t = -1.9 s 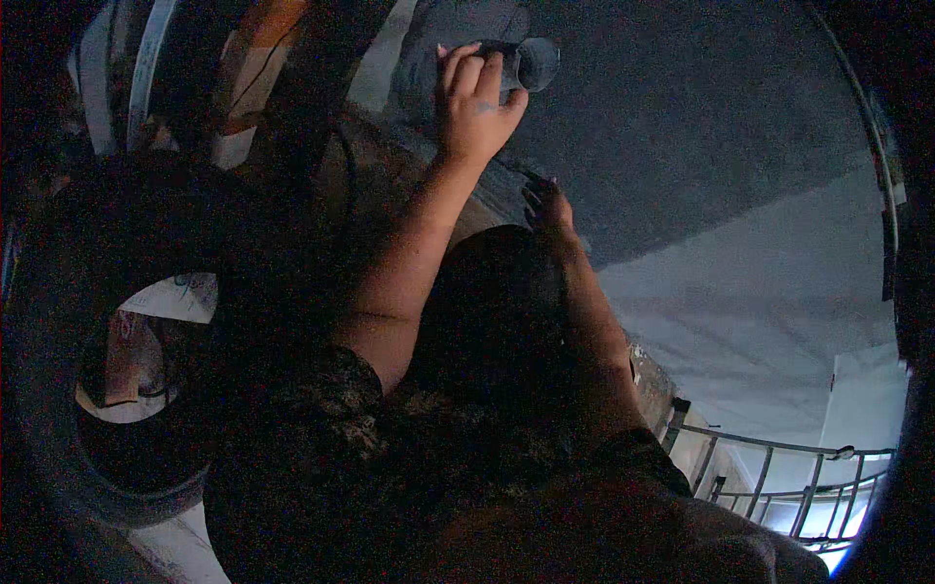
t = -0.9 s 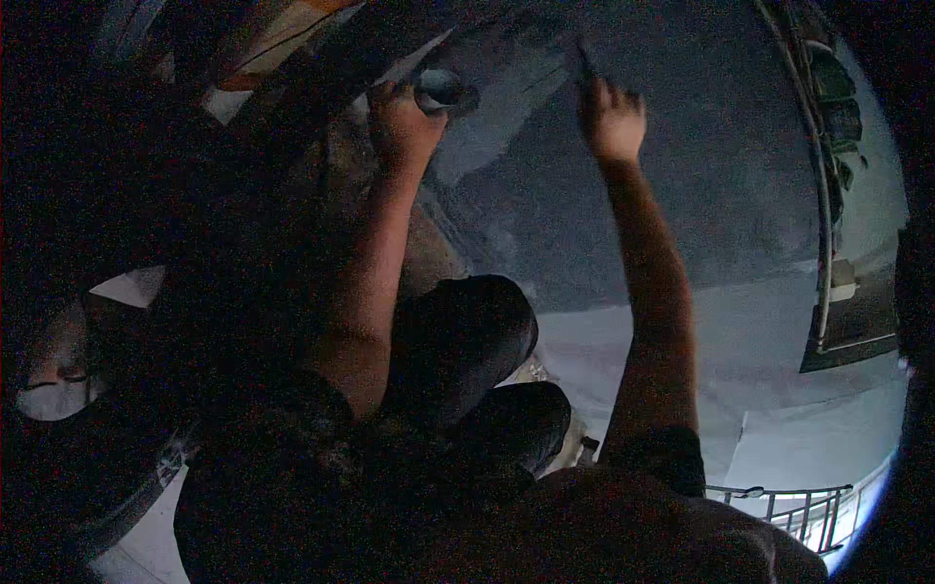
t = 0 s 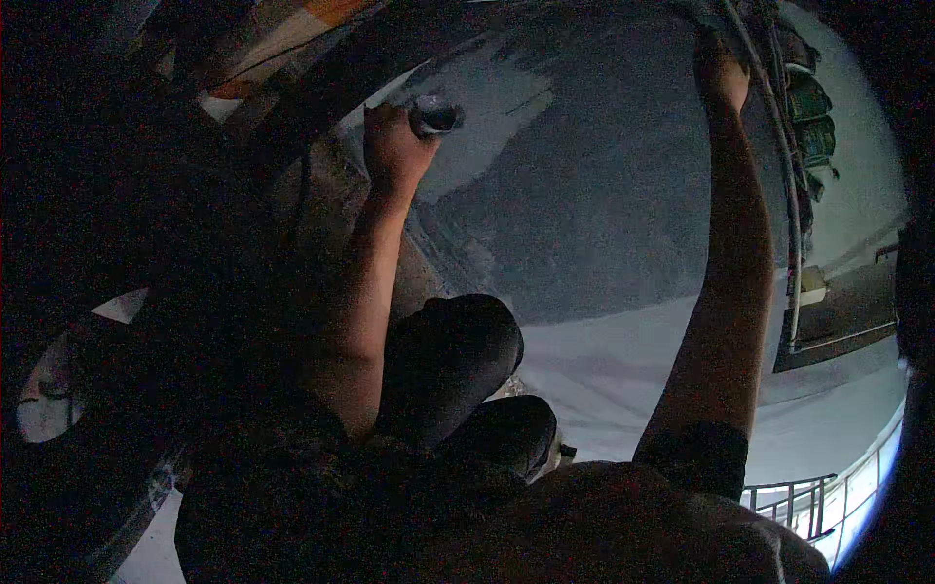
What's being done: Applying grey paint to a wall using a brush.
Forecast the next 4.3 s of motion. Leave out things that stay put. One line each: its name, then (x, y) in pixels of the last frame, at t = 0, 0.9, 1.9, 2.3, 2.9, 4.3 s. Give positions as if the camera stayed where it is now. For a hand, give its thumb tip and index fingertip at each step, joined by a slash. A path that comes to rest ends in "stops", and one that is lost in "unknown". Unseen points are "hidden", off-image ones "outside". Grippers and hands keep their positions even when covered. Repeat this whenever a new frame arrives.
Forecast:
cut plastic container of grey paint: (428, 117) (409, 132) stops
small paintbrush: (700, 23) (662, 20) (568, 56) (565, 61) (545, 83) (502, 129)
left hand: (432, 127)/(413, 112) (416, 138)/(397, 128) (415, 149)/(388, 129) (421, 154)/(388, 125) (412, 146)/(388, 126) (413, 154)/(382, 124)
right hand: (706, 53)/(709, 36) (662, 47)/(669, 30) (580, 83)/(575, 64) (573, 89)/(576, 65) (555, 113)/(559, 93) (518, 159)/(512, 141)

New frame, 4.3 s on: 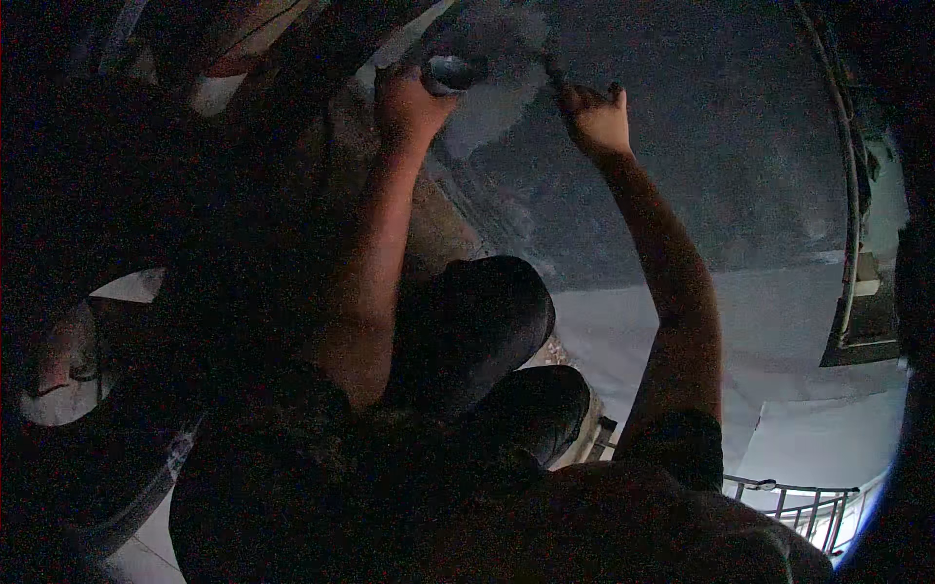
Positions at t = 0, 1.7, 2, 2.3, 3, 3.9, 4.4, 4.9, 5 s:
cut plastic container of grey paint: (444, 74) (446, 79) (446, 76) (445, 77) (446, 81) (456, 86) stops
small paintbrush: (555, 73) (548, 69) (525, 96) (543, 88) (519, 119) (492, 131) (492, 136) (481, 151) (489, 152)
left hand: (454, 97)/(417, 66) (453, 101)/(422, 75) (449, 97)/(421, 74) (452, 100)/(422, 79) (452, 108)/(423, 82) (459, 110)/(427, 81) (466, 105)/(433, 80) (454, 109)/(430, 90) (461, 114)/(437, 90)
right hand: (574, 107)/(567, 87) (557, 109)/(553, 86) (535, 126)/(536, 109) (548, 128)/(545, 108) (525, 160)/(517, 139) (497, 167)/(489, 150) (496, 169)/(483, 150) (493, 180)/(483, 156) (494, 188)/(485, 165)

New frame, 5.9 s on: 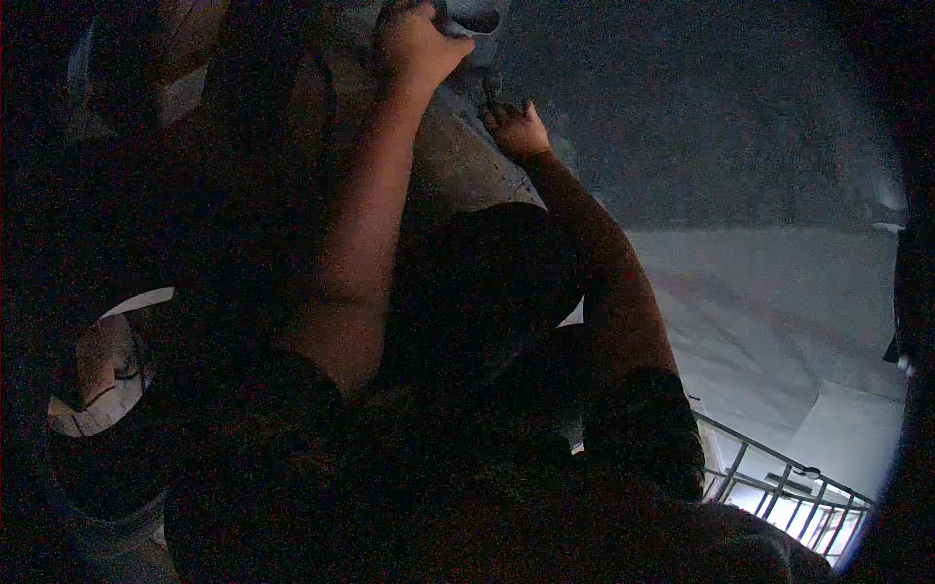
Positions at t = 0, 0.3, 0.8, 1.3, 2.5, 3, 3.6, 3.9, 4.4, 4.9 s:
cut plastic container of grey paint: (467, 16) (465, 16) (473, 25) (472, 25) (476, 28) (478, 31) (482, 35) (479, 35) (454, 36) hidden
small paintbrush: (491, 91) (486, 92) (474, 97) (501, 82) (507, 68) (509, 70) (486, 103) (498, 89) (485, 93) (488, 79)
right hand: (497, 128)/(482, 107) (494, 127)/(477, 108) (479, 127)/(470, 112) (504, 117)/(505, 96) (513, 109)/(514, 89) (517, 111)/(517, 90) (494, 125)/(492, 111) (508, 118)/(506, 101) (498, 116)/(492, 97) (501, 111)/(496, 93)

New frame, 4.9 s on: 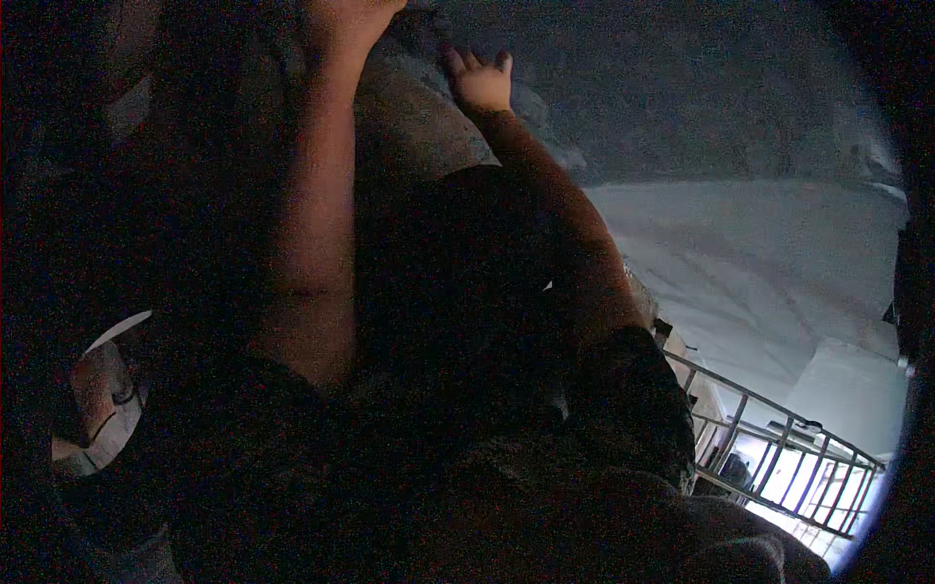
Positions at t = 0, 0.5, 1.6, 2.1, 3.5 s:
small paintbrush: (440, 36) (456, 7) outside outside outside
right hand: (457, 68)/(450, 50) (467, 50)/(462, 25) outside outside outside

